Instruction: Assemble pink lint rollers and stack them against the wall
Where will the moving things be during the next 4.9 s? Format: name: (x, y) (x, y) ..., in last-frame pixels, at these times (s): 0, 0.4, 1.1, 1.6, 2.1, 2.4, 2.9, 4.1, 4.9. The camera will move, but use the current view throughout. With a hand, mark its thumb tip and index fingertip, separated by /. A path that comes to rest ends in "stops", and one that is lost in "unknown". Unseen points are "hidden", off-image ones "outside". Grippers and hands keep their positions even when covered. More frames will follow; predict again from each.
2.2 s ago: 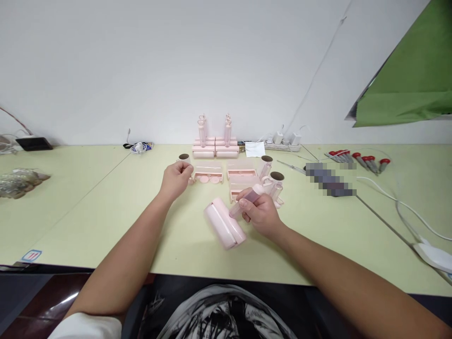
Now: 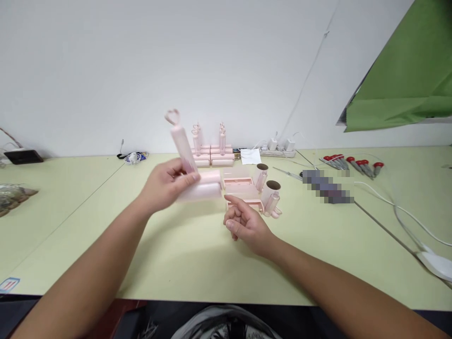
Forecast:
assembled pink lint roller: (195, 178) (191, 145) (206, 140) (210, 141) (213, 139) stops
white adhesive paper roll: (181, 174) (181, 174) (181, 174) (181, 174) (181, 174) (181, 174) (181, 174) (181, 171) (237, 203)
left hand: (198, 174)/(193, 177) (196, 137)/(190, 134) (213, 124)/(208, 125) (216, 123)/(213, 125) (218, 119)/(210, 117) (208, 121)/(207, 122) (172, 171)/(170, 166) (181, 165)/(179, 165) (207, 195)/(205, 200)
right hand: (225, 222)/(223, 198) (224, 221)/(219, 213) (224, 225)/(218, 218) (223, 229)/(216, 221) (224, 229)/(216, 221) (222, 234)/(214, 226) (222, 231)/(216, 225) (223, 230)/(223, 232) (228, 215)/(229, 198)

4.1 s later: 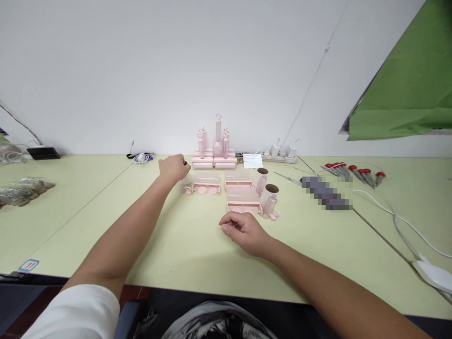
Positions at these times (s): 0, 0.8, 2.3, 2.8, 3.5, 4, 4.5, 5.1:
white adhesive paper roll: (185, 172) (236, 204) (227, 215) (229, 213) (231, 213) (231, 210) (232, 213) (232, 216)
round pink end cap: (202, 189) hidden (209, 193) (222, 200) (224, 200) (225, 197) (227, 199) (227, 202)
left hand: (185, 166)/(183, 167) (208, 196)/(206, 200) (213, 192)/(210, 193) (221, 203)/(224, 196) (221, 206)/(227, 198) (227, 214)/(221, 180) (227, 213)/(226, 197) (220, 199)/(223, 202)
right hand: (222, 228)/(222, 231) (227, 214)/(229, 199) (221, 228)/(221, 209) (222, 227)/(221, 208) (222, 226)/(222, 208) (223, 222)/(223, 205) stops

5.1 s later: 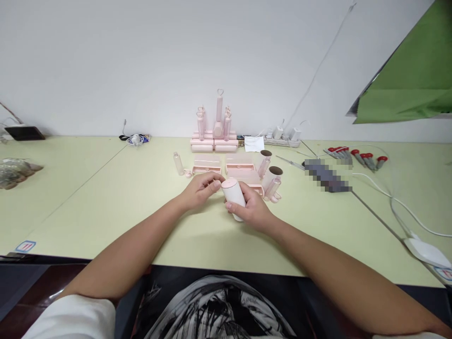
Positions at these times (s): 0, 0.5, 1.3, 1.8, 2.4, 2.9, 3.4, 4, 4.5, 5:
white adhesive paper roll: (234, 198) (235, 196) (237, 197) (238, 195) (237, 195) (241, 186) (229, 190) (229, 193) (222, 192) (225, 201)
round pink end cap: (229, 184) (231, 180) (233, 180) (236, 178) (235, 177) (259, 181) (247, 192) (245, 197) hidden hidden
round pink end cap: hidden (215, 174) (213, 189) (211, 193) (209, 198) (215, 194) (211, 187) (214, 191) (211, 179) (221, 184)
left hand: (222, 181)/(224, 185) (208, 182)/(210, 171) (216, 192)/(209, 191) (212, 194)/(204, 193) (208, 206)/(207, 204) (222, 178)/(218, 198) (214, 168)/(221, 185) (216, 170)/(225, 181) (224, 177)/(216, 172) (213, 173)/(214, 170)
right hand: (224, 204)/(224, 188) (226, 200)/(227, 186) (227, 198)/(229, 190) (228, 195)/(232, 189) (229, 195)/(232, 191) (239, 187)/(247, 180) (230, 196)/(235, 187) (228, 200)/(228, 187) (225, 204)/(219, 185) (224, 210)/(225, 177)

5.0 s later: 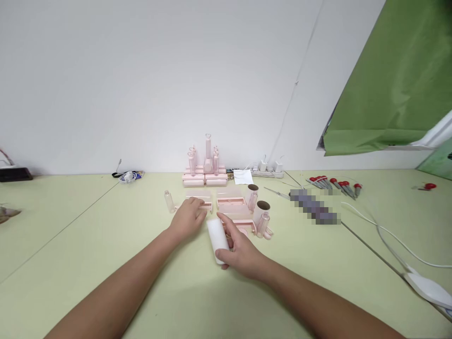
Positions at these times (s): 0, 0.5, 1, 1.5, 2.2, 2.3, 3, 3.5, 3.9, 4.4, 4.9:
white adhesive paper roll: (218, 241) (219, 241) (223, 236) (225, 226) (226, 225) (227, 225) (227, 233) (230, 240) (229, 240) (229, 244) (225, 243)
pink roller frame: (203, 205) (200, 209) (196, 219) (208, 228) (212, 230) (212, 231) (213, 246) (219, 258) (219, 259) (216, 259) (214, 256)
round pink end cap: (213, 221) (215, 220) (222, 215) (228, 206) hidden hidden hidden hidden hidden hidden hidden
left hand: (205, 209)/(207, 206) (206, 209)/(205, 210) (206, 206)/(205, 207) (212, 203)/(214, 212) (215, 205)/(216, 200) (215, 205)/(216, 200) (218, 217)/(223, 216) (219, 221)/(220, 227) (219, 219)/(214, 230) (220, 221)/(221, 228) (210, 213)/(225, 223)
right hand: (218, 252)/(217, 214) (217, 249)/(217, 216) (219, 240)/(224, 212) (222, 229)/(232, 206) (223, 226)/(233, 207) (222, 229)/(232, 207) (223, 246)/(225, 209) (225, 250)/(220, 220) (224, 250)/(218, 224) (224, 254)/(219, 220) (220, 254)/(218, 212)

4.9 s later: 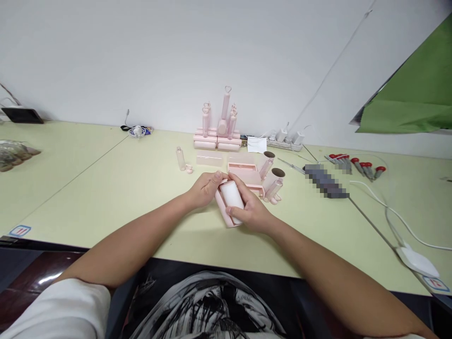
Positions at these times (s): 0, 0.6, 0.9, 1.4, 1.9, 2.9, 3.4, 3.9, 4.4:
white adhesive paper roll: (232, 201) (230, 202) (230, 202) (228, 205) (236, 200) (252, 189) (247, 189) (246, 192) (260, 194)
pink roller frame: (223, 208) (222, 209) (221, 209) (218, 210) (224, 203) (240, 189) (236, 190) (235, 191) (248, 194)
translucent pink handle: (181, 158) (181, 158) (181, 158) (181, 158) (183, 148) (221, 188) (220, 189) (221, 190) (234, 200)
left hand: (222, 171)/(234, 184) (223, 172)/(229, 188) (212, 161)/(218, 171) (183, 153)/(173, 147) (190, 151)/(188, 153) (227, 191)/(227, 191) (227, 191)/(224, 194) (232, 194)/(228, 196) (237, 182)/(232, 185)
right hand: (227, 209)/(229, 173) (227, 212)/(224, 174) (225, 214)/(225, 176) (223, 217)/(222, 181) (229, 204)/(233, 174) (247, 190)/(249, 165) (239, 191)/(247, 166) (246, 184)/(244, 167) unknown

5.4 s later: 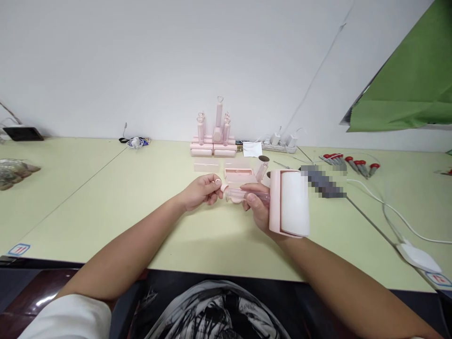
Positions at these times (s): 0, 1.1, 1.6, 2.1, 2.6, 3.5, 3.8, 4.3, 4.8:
white adhesive paper roll: (295, 202) (311, 193) (315, 201) (310, 190) (260, 176) (221, 182) (224, 180) (222, 183) (226, 182)
pink roller frame: (275, 202) (292, 197) (294, 203) (292, 192) (254, 189) (226, 192) (228, 190) stops
translucent pink handle: (250, 196) (260, 201) (262, 205) (262, 195) (242, 210) (237, 214) stops
pink heart-loop handle cap: (224, 189) (232, 203) (233, 209) (237, 199) (234, 231) (247, 236) stops
translucent roller cover: (207, 167) (207, 167) (207, 167) (207, 167) (207, 167) (216, 168) (216, 169) (213, 166) (223, 181)
left hand: (224, 181)/(218, 188) (239, 208)/(230, 220) (241, 214)/(241, 225) (238, 204)/(239, 209) (203, 172)/(201, 158) (211, 169)/(209, 168) (211, 173)/(211, 166) (211, 170)/(212, 163) (223, 187)/(226, 175)
right hand: (245, 194)/(239, 190) (245, 199)/(239, 201) (245, 203)/(238, 205) (246, 190)/(239, 194) (228, 214)/(235, 217) (225, 208)/(226, 205) (226, 202)/(226, 201) stops

